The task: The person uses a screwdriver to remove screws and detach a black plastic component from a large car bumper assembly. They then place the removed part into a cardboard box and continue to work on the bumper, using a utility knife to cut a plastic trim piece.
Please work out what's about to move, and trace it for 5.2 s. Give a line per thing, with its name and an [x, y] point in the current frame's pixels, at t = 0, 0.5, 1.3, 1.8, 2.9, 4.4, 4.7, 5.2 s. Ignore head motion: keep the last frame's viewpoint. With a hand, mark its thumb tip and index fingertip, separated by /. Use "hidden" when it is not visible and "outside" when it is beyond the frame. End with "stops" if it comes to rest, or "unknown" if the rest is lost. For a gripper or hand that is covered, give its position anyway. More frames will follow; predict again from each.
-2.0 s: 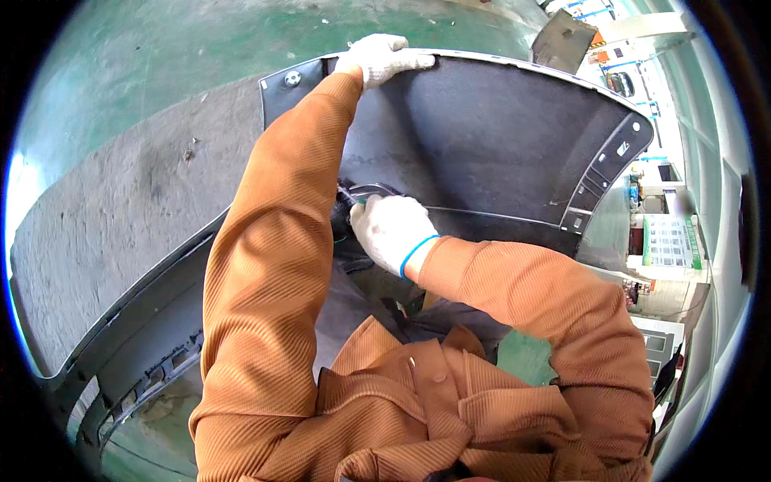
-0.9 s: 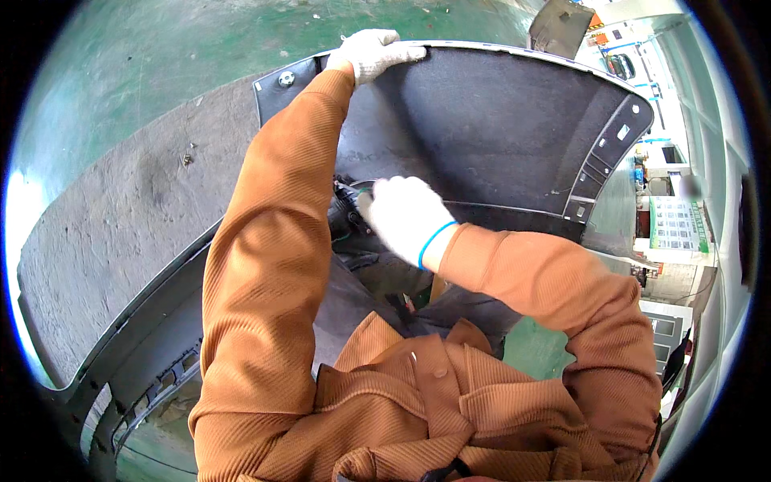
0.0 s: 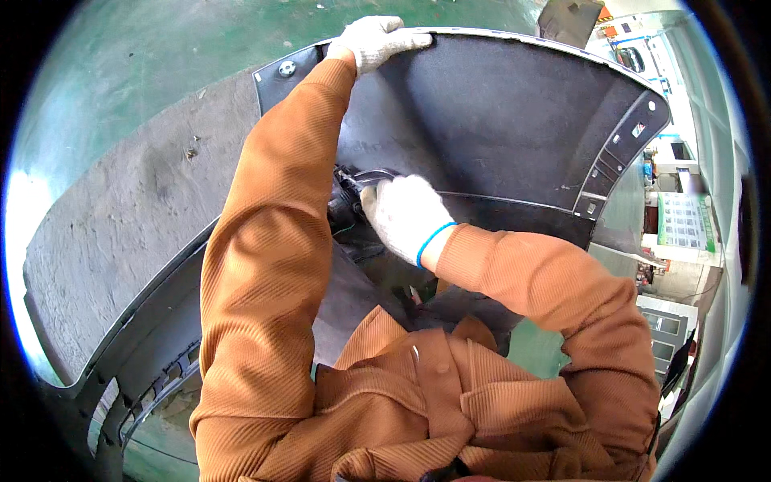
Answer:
large black plastic car bumper: [443, 142] [446, 145] [441, 148] [440, 152] [439, 149] [418, 174] stops
green and black handled screwdriver: [365, 190] [368, 197] [369, 191] [373, 188] [380, 190] [417, 269] [418, 268] [419, 255]
left hand: [429, 44]/[397, 24] [431, 46]/[401, 26] [430, 50]/[399, 27] [431, 57]/[404, 36] [433, 51]/[406, 32] [435, 53]/[400, 36] [434, 50]/[399, 33] [439, 53]/[406, 37]
right hand: [380, 215]/[383, 206] [377, 211]/[379, 213] [376, 207]/[376, 213] [380, 206]/[381, 207] [400, 212]/[393, 205] [431, 293]/[419, 263] [431, 293]/[420, 264] [428, 265]/[425, 260]

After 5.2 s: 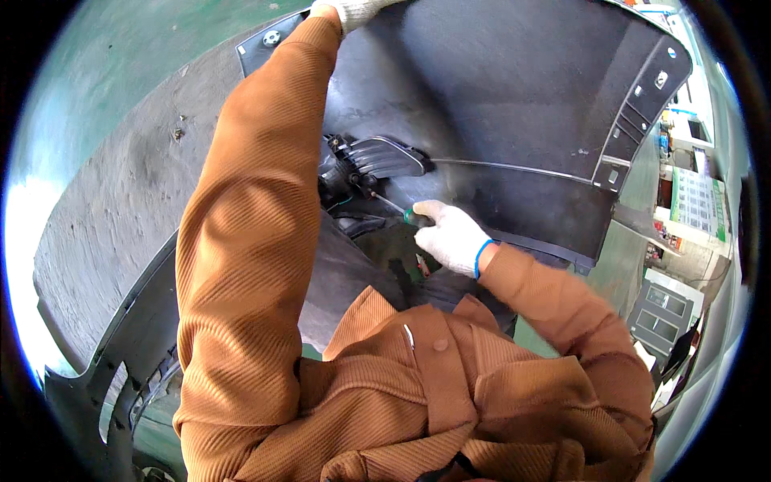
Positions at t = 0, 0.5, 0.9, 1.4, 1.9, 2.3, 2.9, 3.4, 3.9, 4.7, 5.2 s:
large black plastic car bumper: [412, 123] [404, 121] [395, 124] [287, 172] [228, 251] [226, 248] [226, 246] [224, 250] [228, 239] stops
green and black handled screwdriver: [410, 216] [406, 217] [411, 213] [416, 212] [415, 209] [298, 198] [311, 201] [311, 204] [309, 209] [304, 212] [289, 197]
small metal screw: hidden hidden hidden hidden hidden hidden hidden hidden hidden [162, 154] [168, 205]
left hand: outside outside outside [199, 226]/[173, 219] [209, 275]/[195, 279] [225, 274]/[207, 274] [220, 274]/[207, 274] [217, 275]/[203, 278] [156, 201]/[154, 201] [160, 151]/[157, 152] [171, 246]/[166, 237]
right hand: [419, 226]/[416, 220] [419, 242]/[421, 243] [418, 220]/[413, 226] [431, 214]/[415, 207] [441, 209]/[426, 201] [333, 208]/[307, 191] [341, 207]/[322, 187] [335, 214]/[321, 190] [335, 215]/[321, 193] [330, 222]/[319, 196] [329, 203]/[304, 186]

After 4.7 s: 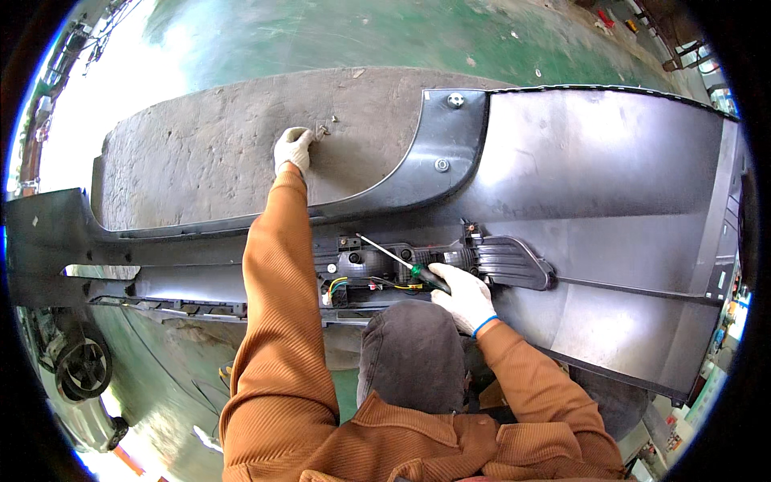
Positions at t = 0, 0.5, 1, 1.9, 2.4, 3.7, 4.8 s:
large black plastic car bumper: [328, 241] [328, 241] [328, 241] [328, 241] [328, 241] [328, 241] [285, 254]
green and black handled screwdriver: [416, 271] [423, 250] [381, 288] [389, 290] [379, 313] [397, 246] [512, 235]
small metal screw: [312, 135] [297, 180] [275, 267] [308, 288] [324, 294] [329, 269] hidden
left hand: [312, 131]/[308, 130] [284, 216]/[285, 204] [262, 276]/[259, 264] [298, 288]/[308, 284] [315, 296]/[323, 290] [331, 276]/[327, 255] [294, 313]/[268, 284]
right hand: [435, 293]/[436, 265] [456, 278]/[442, 249] [431, 312]/[405, 275] [436, 313]/[412, 270] [413, 337]/[397, 294] [338, 280]/[335, 273] [460, 254]/[453, 255]

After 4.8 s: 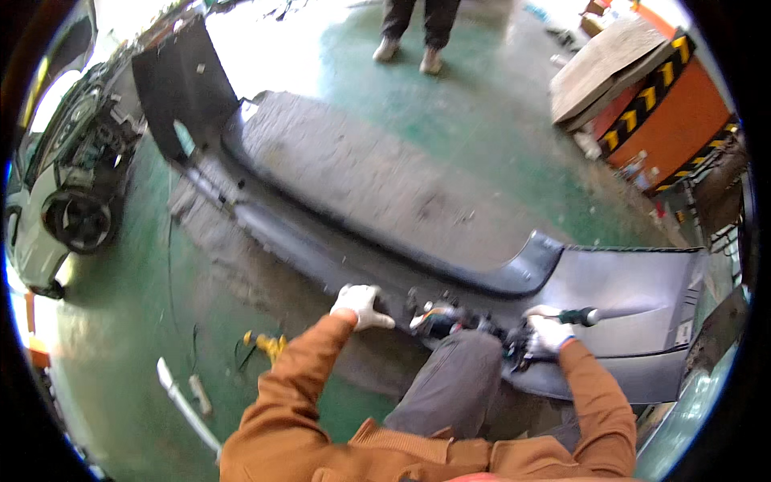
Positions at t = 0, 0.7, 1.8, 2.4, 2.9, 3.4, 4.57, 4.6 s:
large black plastic car bumper: [379, 277] [407, 289] [412, 293] [412, 292] [410, 289] stops
green and black handled screwdriver: [566, 317] [606, 339] [488, 369] [475, 383] [470, 382] [474, 376] [460, 378] [460, 379]
left hand: [388, 319]/[377, 287] [376, 330]/[364, 307] [388, 315]/[382, 314] [417, 327]/[410, 314] [418, 319]/[412, 309] [418, 322]/[411, 312] [422, 312]/[419, 315] [421, 312]/[418, 315]
right hand: [531, 321]/[523, 322] [579, 354]/[573, 357] [477, 338]/[477, 329] [470, 345]/[471, 333] [469, 343]/[459, 340] [463, 350]/[459, 341] [454, 349]/[455, 340] [454, 349]/[455, 340]

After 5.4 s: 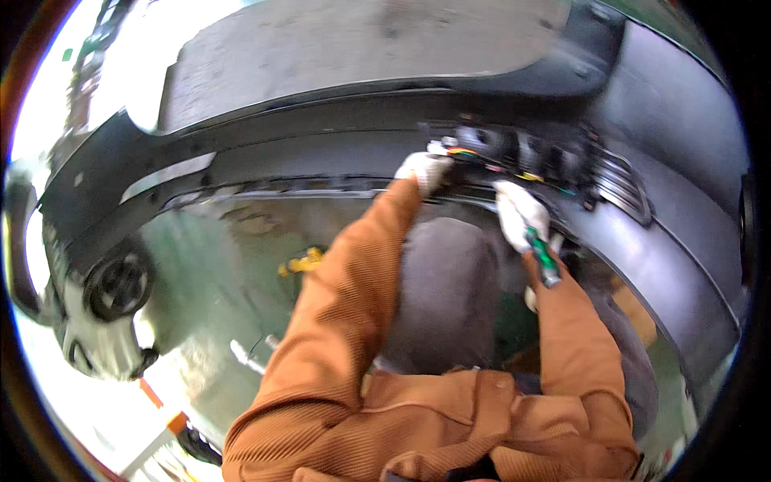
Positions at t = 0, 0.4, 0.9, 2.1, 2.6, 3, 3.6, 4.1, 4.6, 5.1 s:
large black plastic car bumper: [392, 139] [407, 131] [405, 133] [411, 132] [408, 134] [410, 136] stops
green and black handled screwdriver: [534, 239] [550, 193] [518, 175] [526, 184] [505, 203] [496, 214] [498, 204] [506, 199] [513, 208] [505, 202]
left hand: [451, 165]/[450, 167] [441, 156]/[444, 159] [440, 148]/[441, 157] [446, 149]/[433, 159] [447, 151]/[435, 157] [446, 152]/[437, 162] [451, 149]/[440, 160] [451, 147]/[439, 160] stops
right hand: [510, 198]/[506, 190] [503, 188]/[495, 188] [473, 178]/[463, 174] [470, 181]/[462, 172] [460, 187]/[455, 177] [460, 189]/[455, 180] [472, 205]/[473, 175] [534, 228]/[540, 194] [533, 214]/[526, 212] [525, 227]/[518, 206]

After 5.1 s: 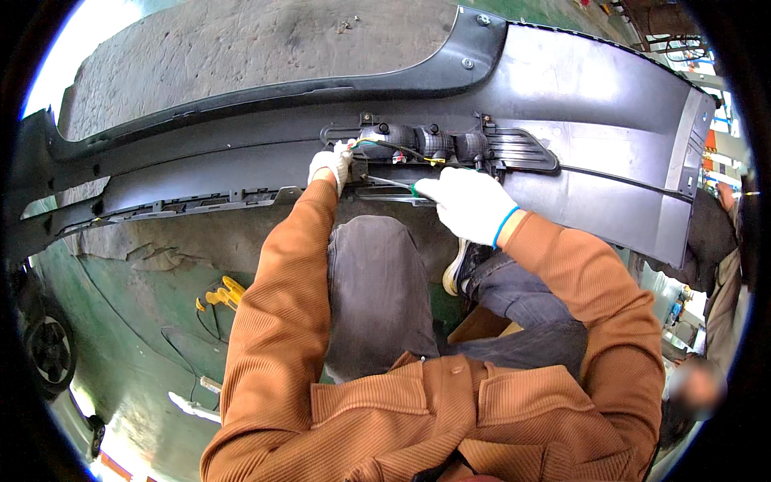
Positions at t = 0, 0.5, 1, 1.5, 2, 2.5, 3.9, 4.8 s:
large black plastic car bumper: [313, 142] [309, 143] [318, 142] [315, 141] [314, 143] [311, 138] [298, 139] [322, 137]
green and black handled screwdriver: [417, 188] [414, 202] [419, 198] [413, 195] [406, 186] [396, 187] [405, 192] [409, 187]
right hand: [440, 207]/[430, 189] [433, 216]/[430, 200] [439, 202]/[431, 198] [430, 198]/[425, 196] [424, 184]/[423, 191] [412, 189]/[410, 198] [430, 204]/[413, 187] [423, 201]/[420, 193]

